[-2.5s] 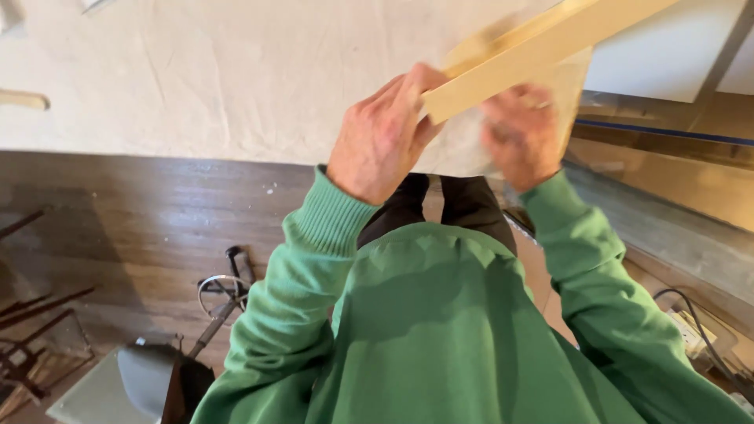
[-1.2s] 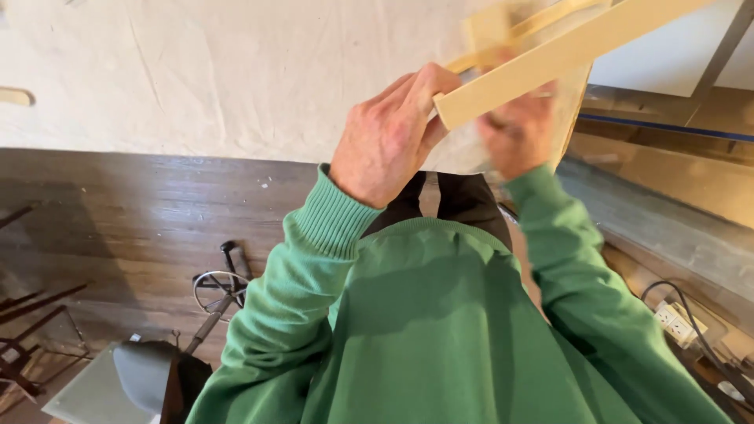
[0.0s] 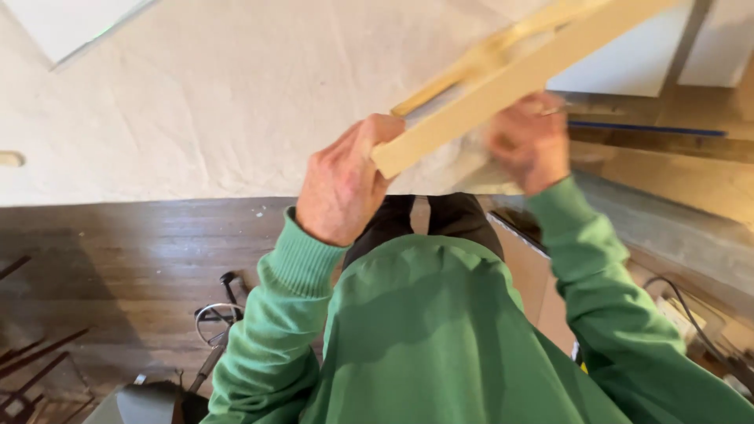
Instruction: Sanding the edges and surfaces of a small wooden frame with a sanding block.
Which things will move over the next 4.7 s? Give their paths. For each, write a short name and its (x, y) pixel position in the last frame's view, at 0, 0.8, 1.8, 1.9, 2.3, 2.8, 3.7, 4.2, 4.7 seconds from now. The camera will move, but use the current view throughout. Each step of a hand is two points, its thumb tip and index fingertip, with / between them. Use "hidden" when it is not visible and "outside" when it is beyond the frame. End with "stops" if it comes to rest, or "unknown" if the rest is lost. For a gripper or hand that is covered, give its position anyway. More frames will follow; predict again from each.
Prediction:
light wooden frame: (518, 73) (511, 74) (508, 73) (510, 72) (512, 68) (503, 72) (401, 3) (393, 3) (401, 13)
sanding block: (501, 88) (485, 94) (500, 72) (480, 98) (515, 76) (476, 102) (506, 83) (486, 82) (503, 57)
left hand: (402, 147)/(398, 133) (397, 160)/(397, 136) (409, 146)/(399, 134) (408, 148)/(398, 137) (398, 158)/(396, 136) (396, 156)/(395, 139) (332, 39)/(324, 30) (325, 27)/(316, 16) (327, 30)/(317, 15)
right hand: (480, 138)/(484, 141) (502, 116)/(492, 104) (487, 110)/(493, 97) (484, 123)/(487, 111) (513, 111)/(500, 85) (486, 124)/(475, 100) (506, 119)/(495, 92) (500, 118)/(488, 94) (512, 96)/(499, 68)

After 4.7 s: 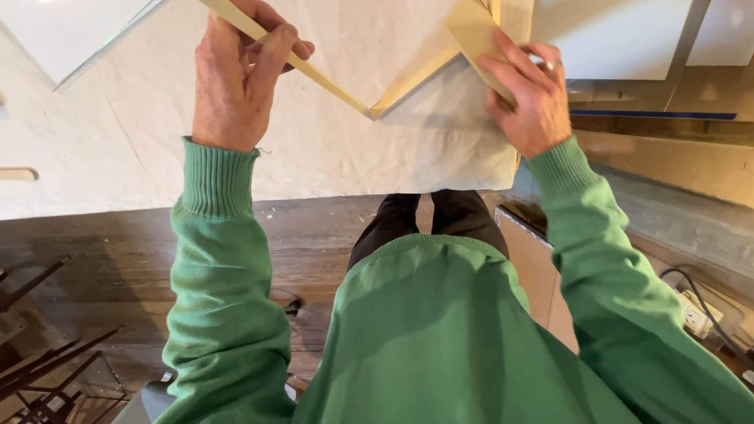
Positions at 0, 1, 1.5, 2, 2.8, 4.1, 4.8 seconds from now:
light wooden frame: (359, 14) (358, 38) (370, 51) (380, 63) (396, 48) (370, 70) (374, 56)
sanding block: (485, 49) (433, 82) (466, 95) (408, 123) (437, 123) (416, 132) (506, 144)
right hand: (498, 88)/(481, 61) (427, 129)/(424, 100) (468, 130)/(456, 112) (412, 150)/(400, 133) (444, 138)/(458, 121) (412, 162)/(403, 141) (500, 151)/(494, 123)

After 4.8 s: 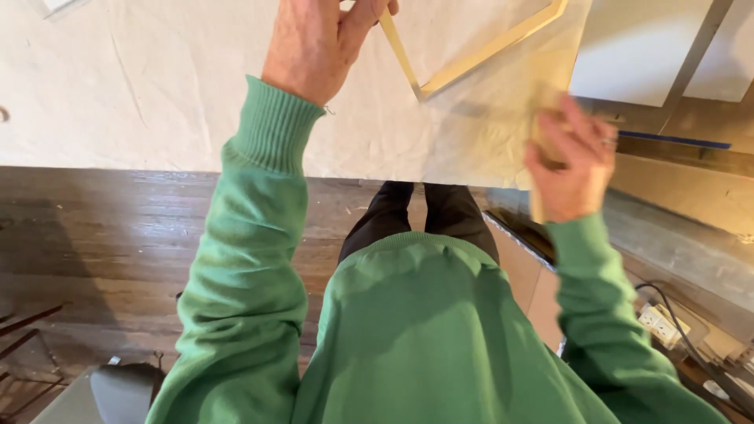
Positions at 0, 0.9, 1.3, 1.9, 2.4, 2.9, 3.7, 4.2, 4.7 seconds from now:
light wooden frame: (459, 18) (612, 9) outside outside (580, 83) (475, 119) (489, 118) (487, 120) (501, 108)
sanding block: (545, 139) (567, 172) (634, 251) (648, 239) (485, 135) (449, 123) (436, 147) (452, 130) (469, 138)
left hand: outside (507, 122)/(520, 64) outside (571, 273)/(576, 209) (483, 174)/(489, 117) (398, 170)/(401, 144) stops
right hand: (536, 146)/(537, 116) (553, 205)/(566, 178) (628, 241)/(657, 220) (618, 260)/(655, 239) (478, 167)/(474, 149) (452, 165)/(441, 140) (436, 188)/(426, 167) (447, 172)/(441, 155) (465, 169)/(455, 150)

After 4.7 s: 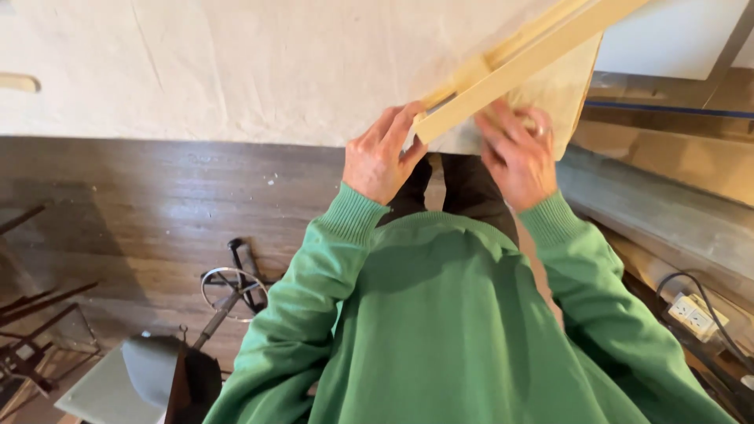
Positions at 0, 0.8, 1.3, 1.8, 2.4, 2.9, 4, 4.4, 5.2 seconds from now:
light wooden frame: (524, 61) (535, 55) (526, 56) (538, 51) (545, 49) (544, 46) (559, 40) (544, 40) (536, 40)
sanding block: (489, 100) (463, 115) (458, 92) (482, 96) (482, 106) (445, 104) (537, 70) (510, 56) (502, 76)
left hand: (419, 132)/(422, 104) (418, 134)/(421, 107) (420, 133)/(422, 107) (418, 133)/(421, 106) (421, 135)/(421, 106) (422, 137)/(420, 107) (428, 138)/(423, 110) (424, 131)/(419, 109) (444, 97)/(453, 87)
right hand: (484, 135)/(474, 113) (459, 154)/(450, 133) (448, 144)/(442, 120) (479, 138)/(473, 115) (479, 146)/(470, 125) (444, 143)/(435, 127) (538, 102)/(520, 74) (502, 101)/(495, 84) (501, 114)/(486, 93)

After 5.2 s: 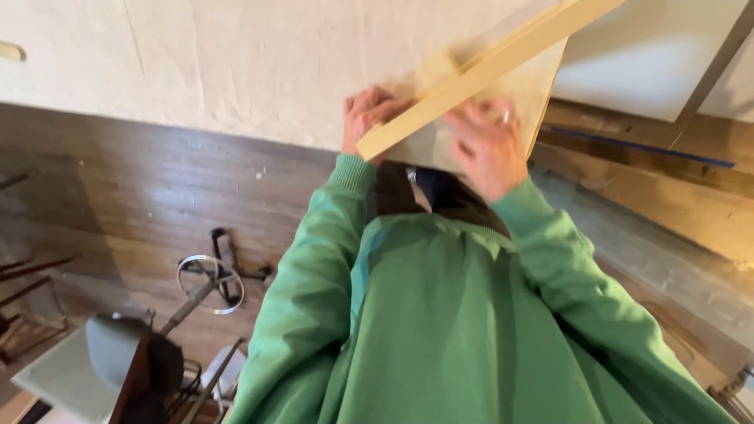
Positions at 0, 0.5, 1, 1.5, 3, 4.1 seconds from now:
light wooden frame: (492, 67) (499, 64) (504, 72) (508, 70) (500, 78) (494, 75)
sanding block: (457, 97) (493, 75) (442, 115) (510, 76) (501, 77) (532, 48)
left hand: (407, 111)/(417, 102) (399, 114)/(402, 109) (403, 116)/(400, 108) (407, 119)/(398, 111) (413, 122)/(413, 100) (411, 120)/(410, 100)
right hand: (456, 131)/(441, 111) (483, 126)/(473, 107) (456, 143)/(440, 130) (504, 117)/(490, 94) (513, 99)/(502, 97) (532, 88)/(534, 75)

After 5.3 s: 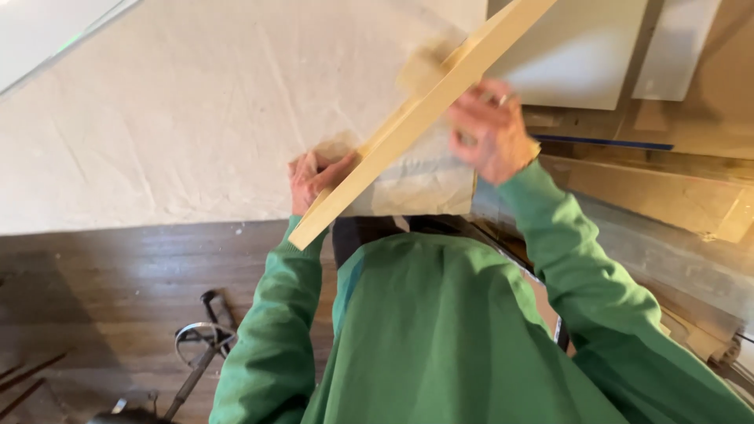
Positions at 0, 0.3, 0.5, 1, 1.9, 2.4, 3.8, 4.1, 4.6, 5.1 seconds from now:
light wooden frame: (422, 115) (425, 112) (432, 109) (422, 117) (424, 115) (426, 108) (412, 106) (402, 101) (342, 67) (340, 62)
sanding block: (445, 97) (459, 84) (479, 82) (447, 96) (445, 101) (472, 68) (449, 127) (500, 126) (456, 61) (482, 69)
left hand: (353, 168)/(354, 153) (358, 163)/(358, 151) (362, 165)/(351, 161) (357, 172)/(355, 157) (356, 169)/(354, 154) (359, 166)/(354, 152) (355, 164)/(344, 161) (342, 193)/(323, 159) (308, 169)/(291, 155) (308, 165)/(291, 157)
right hand: (462, 123)/(452, 114) (464, 121)/(453, 102) (479, 117)/(466, 101) (462, 116)/(449, 106) (464, 124)/(449, 111) (470, 105)/(458, 90) (460, 153)/(441, 135) (506, 154)/(491, 136) (465, 87)/(448, 69) (487, 96)/(475, 82)

